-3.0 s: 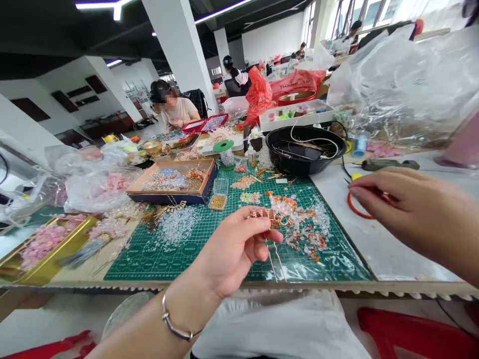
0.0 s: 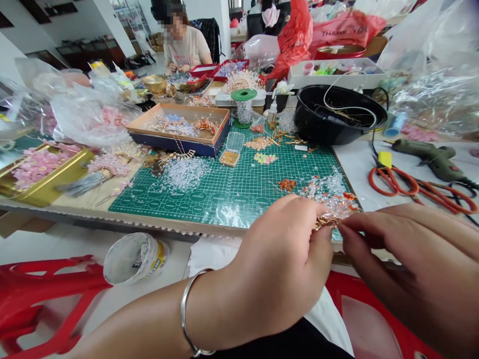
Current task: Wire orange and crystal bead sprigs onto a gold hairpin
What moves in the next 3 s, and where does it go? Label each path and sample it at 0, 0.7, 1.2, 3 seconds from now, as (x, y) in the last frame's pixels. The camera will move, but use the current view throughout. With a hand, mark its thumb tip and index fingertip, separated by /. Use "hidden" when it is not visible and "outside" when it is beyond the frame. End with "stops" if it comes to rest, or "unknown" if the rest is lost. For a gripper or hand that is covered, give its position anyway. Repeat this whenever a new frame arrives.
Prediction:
gold hairpin with orange and crystal bead sprigs: (329, 217) (327, 225) (335, 232) (331, 235)
left hand: (332, 225)/(328, 245) (344, 232)/(336, 237) (340, 238)/(344, 251) (340, 234)/(332, 239)

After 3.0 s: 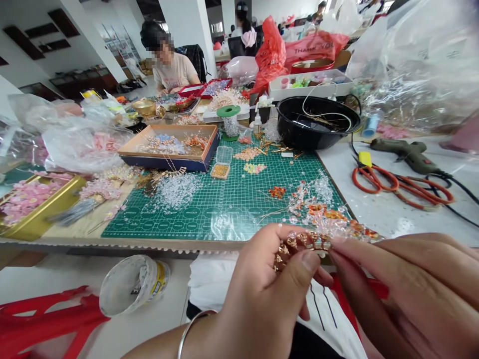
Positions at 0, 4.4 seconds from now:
gold hairpin with orange and crystal bead sprigs: (311, 242) (279, 232)
left hand: (316, 241)/(313, 246) (287, 232)/(285, 246)
right hand: (333, 280)/(326, 261) (465, 186)/(446, 189)

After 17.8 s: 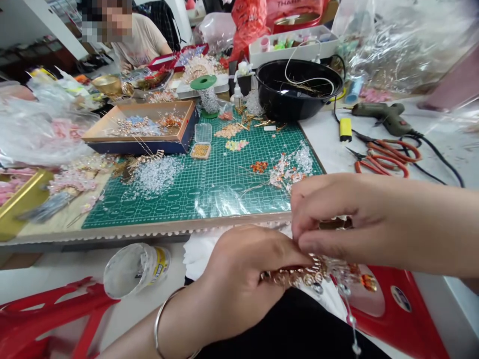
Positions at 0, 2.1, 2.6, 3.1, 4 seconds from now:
gold hairpin with orange and crystal bead sprigs: (314, 269) (286, 78) (304, 64) (308, 69) (307, 72)
red-handled scissors: (388, 149) (381, 145) (358, 109) (338, 99) (333, 103)
left hand: (302, 273)/(319, 280) (272, 83)/(276, 83) (291, 69)/(295, 68) (296, 74)/(299, 75) (297, 79)/(296, 82)
right hand: (288, 234)/(321, 253) (386, 145)/(373, 151) (337, 114)/(342, 117) (332, 100)/(328, 98) (320, 102)/(324, 101)

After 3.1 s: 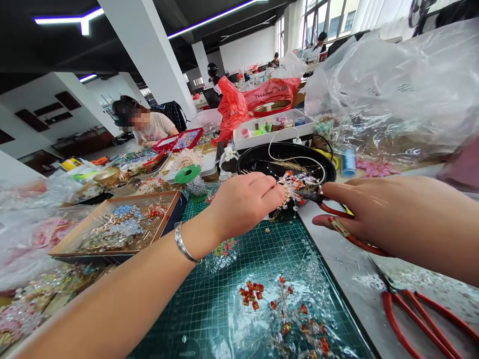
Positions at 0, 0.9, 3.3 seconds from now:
gold hairpin with orange and crystal bead sprigs: (289, 188) (290, 189) outside
right hand: (331, 214)/(325, 202) (316, 213)/(321, 204) unknown

